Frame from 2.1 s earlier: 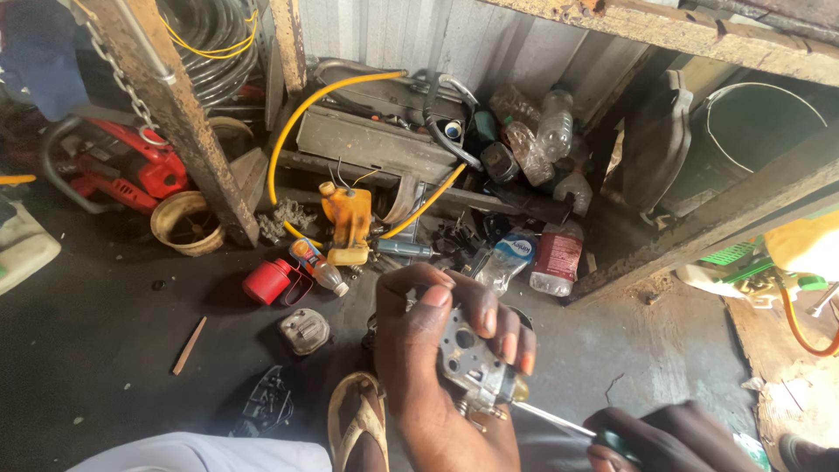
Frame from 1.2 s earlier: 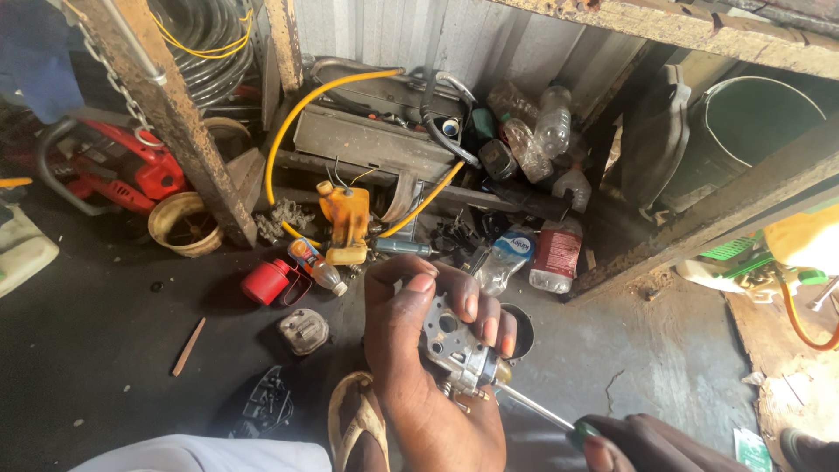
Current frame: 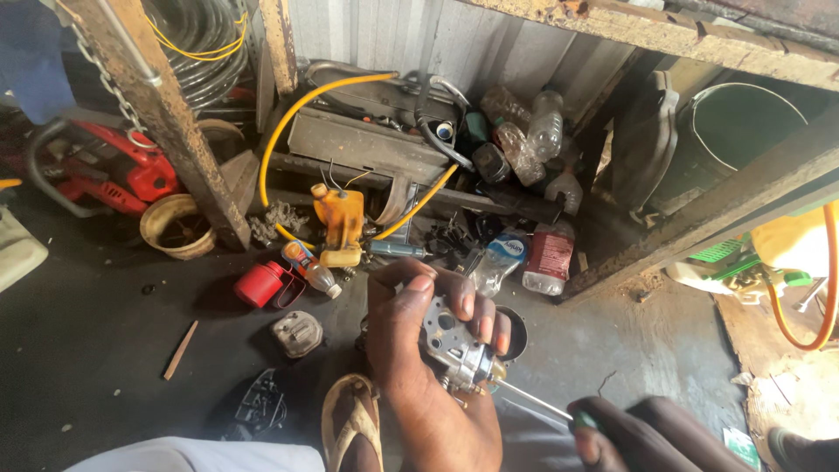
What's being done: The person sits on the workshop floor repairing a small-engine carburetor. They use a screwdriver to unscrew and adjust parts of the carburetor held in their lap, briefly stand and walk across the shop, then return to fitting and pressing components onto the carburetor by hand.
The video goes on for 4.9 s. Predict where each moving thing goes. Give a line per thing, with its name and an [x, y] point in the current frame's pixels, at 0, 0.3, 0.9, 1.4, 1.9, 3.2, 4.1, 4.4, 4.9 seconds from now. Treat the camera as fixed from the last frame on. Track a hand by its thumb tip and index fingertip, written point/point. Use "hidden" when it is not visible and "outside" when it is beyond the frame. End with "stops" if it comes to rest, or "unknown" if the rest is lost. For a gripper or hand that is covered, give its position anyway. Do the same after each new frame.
left hand: [417, 284]/[425, 279] [417, 280]/[423, 276] [429, 281]/[438, 282] [428, 279]/[438, 280] [429, 276]/[437, 278] [420, 275]/[430, 274] [428, 273]/[436, 275] stops
right hand: [581, 427]/[587, 401] [583, 419]/[584, 397] [581, 413]/[590, 401] [586, 400]/[600, 388] [558, 399]/[583, 369] [563, 415]/[579, 402] [560, 418]/[577, 401] [562, 405]/[582, 402] [561, 409]/[572, 393]

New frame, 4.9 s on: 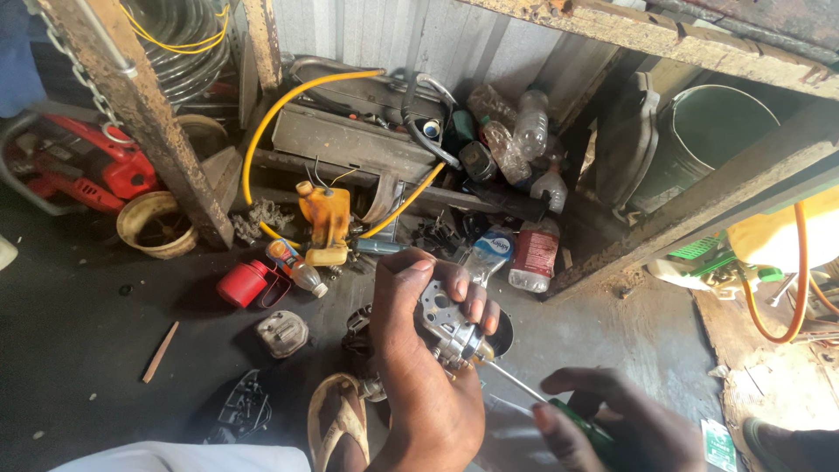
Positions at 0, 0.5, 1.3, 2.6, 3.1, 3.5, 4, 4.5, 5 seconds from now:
small metal carburetor: [450, 328] [458, 313] [504, 339] [445, 344] [443, 346] [452, 369] [455, 382] [457, 369] [446, 346]
green-handled screwdriver: [556, 409] [606, 383] [545, 366] [516, 418] [519, 426] [530, 451] [525, 455] [527, 430] [539, 403]
left hand: [420, 268]/[428, 273] [443, 262]/[439, 255] [467, 287]/[503, 274] [425, 252]/[432, 291] [411, 257]/[424, 301] [428, 273]/[430, 314] [432, 294]/[433, 343] [433, 283]/[433, 338] [413, 270]/[425, 301]
right hand: [546, 404]/[557, 388] [598, 391]/[610, 376] [487, 389]/[543, 345] [521, 434]/[517, 402] [540, 419]/[498, 424] [542, 433]/[527, 466] [535, 448]/[528, 453] [540, 454]/[529, 417] [548, 392]/[541, 379]

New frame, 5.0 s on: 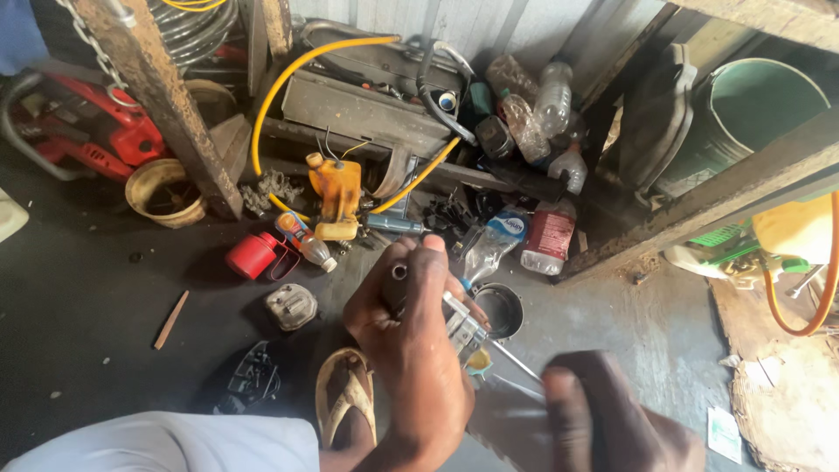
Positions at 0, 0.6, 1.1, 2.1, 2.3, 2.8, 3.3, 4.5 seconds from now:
small metal carburetor: [460, 329] [456, 321] [451, 320] [453, 313] [455, 315] [457, 312] [457, 312] [465, 314]
green-handled screwdriver: [551, 388] [555, 378] [553, 371] [559, 367] [551, 374] [561, 372] [558, 374] [557, 382]
left hand: [428, 249]/[440, 282] [420, 242]/[433, 278] [415, 236]/[425, 275] [417, 235]/[428, 271] [422, 240]/[434, 273] [422, 237]/[436, 269] [424, 238]/[439, 267] [439, 242]/[449, 268]

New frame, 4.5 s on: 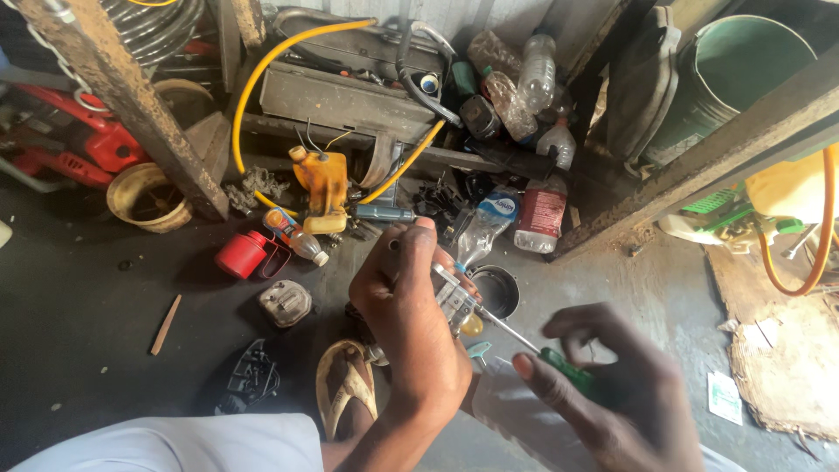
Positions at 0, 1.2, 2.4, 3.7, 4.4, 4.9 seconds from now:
small metal carburetor: [452, 299] [453, 305] [466, 319] [474, 315] [467, 308] [468, 308]
green-handled screwdriver: [551, 359] [525, 390] [527, 401] [566, 390] stops
left hand: [421, 228]/[433, 254] [420, 227]/[429, 255] [426, 243]/[446, 281] stops
right hand: [541, 358]/[547, 348] [533, 376]/[523, 371] [539, 408]/[527, 388] [558, 386]/[567, 366] [556, 390]/[576, 365] [559, 387]/[569, 366]

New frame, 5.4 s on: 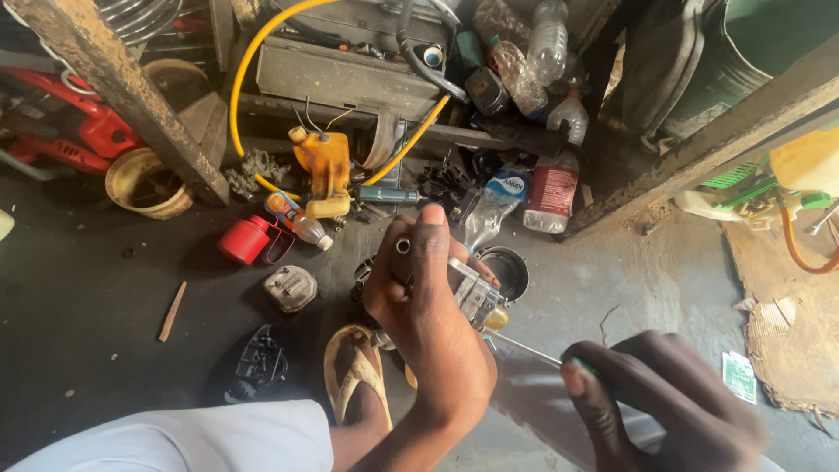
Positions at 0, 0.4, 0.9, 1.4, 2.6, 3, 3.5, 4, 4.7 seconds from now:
left hand: [425, 217]/[446, 263] [430, 217]/[452, 256] [430, 217]/[451, 257] [433, 218]/[452, 251] [439, 218]/[454, 251] [435, 216]/[452, 242] [440, 220]/[458, 243] [433, 217]/[450, 243] [431, 218]/[443, 231]
right hand: [573, 364]/[581, 351] [569, 360]/[570, 362] [570, 355]/[576, 351] [557, 361]/[565, 355] [557, 368]/[568, 354] [549, 371]/[575, 353] [557, 355]/[565, 358] [567, 358]/[564, 345] [571, 363]/[566, 357]

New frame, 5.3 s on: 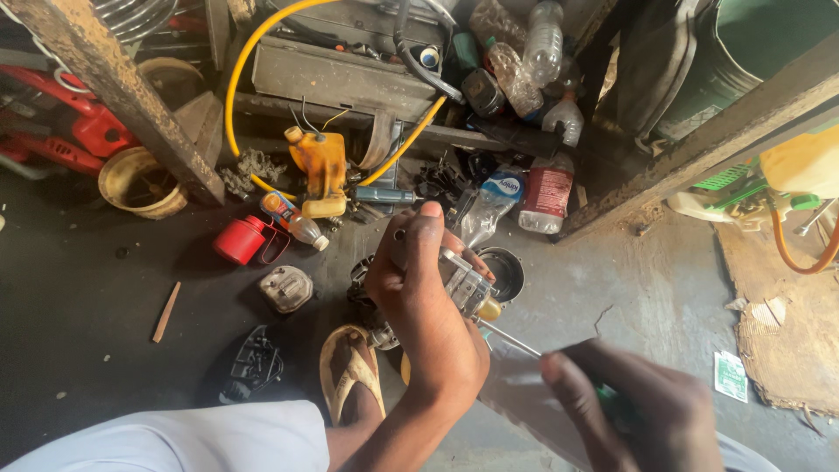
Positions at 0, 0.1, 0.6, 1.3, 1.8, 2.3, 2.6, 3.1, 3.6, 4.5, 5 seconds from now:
small metal carburetor: [464, 285] [464, 283] [465, 282] [471, 287] [465, 283] [462, 280] [468, 284] [426, 277] [434, 290] [436, 292] [449, 303]
green-handled screwdriver: [561, 367] [562, 368] [564, 371] [567, 372] [561, 368] [564, 366] [560, 368] [560, 370] [540, 363] [539, 366] [546, 369]
left hand: [428, 214]/[446, 249] [426, 212]/[444, 247] [429, 216]/[443, 226] [432, 216]/[449, 233] [428, 214]/[448, 246] [426, 213]/[444, 246] [431, 212]/[450, 241] [400, 198]/[410, 236] [405, 208]/[416, 251] [407, 212]/[417, 256] [418, 229]/[428, 266]
right hand: [548, 367]/[554, 363] [543, 376]/[566, 353] [568, 357]/[577, 356] [575, 352]/[579, 359] [549, 360]/[557, 360] [550, 368]/[569, 359] [559, 365]/[557, 358] [548, 371]/[545, 341] [544, 371]/[533, 341] [560, 354]/[536, 350] [558, 357]/[539, 356]

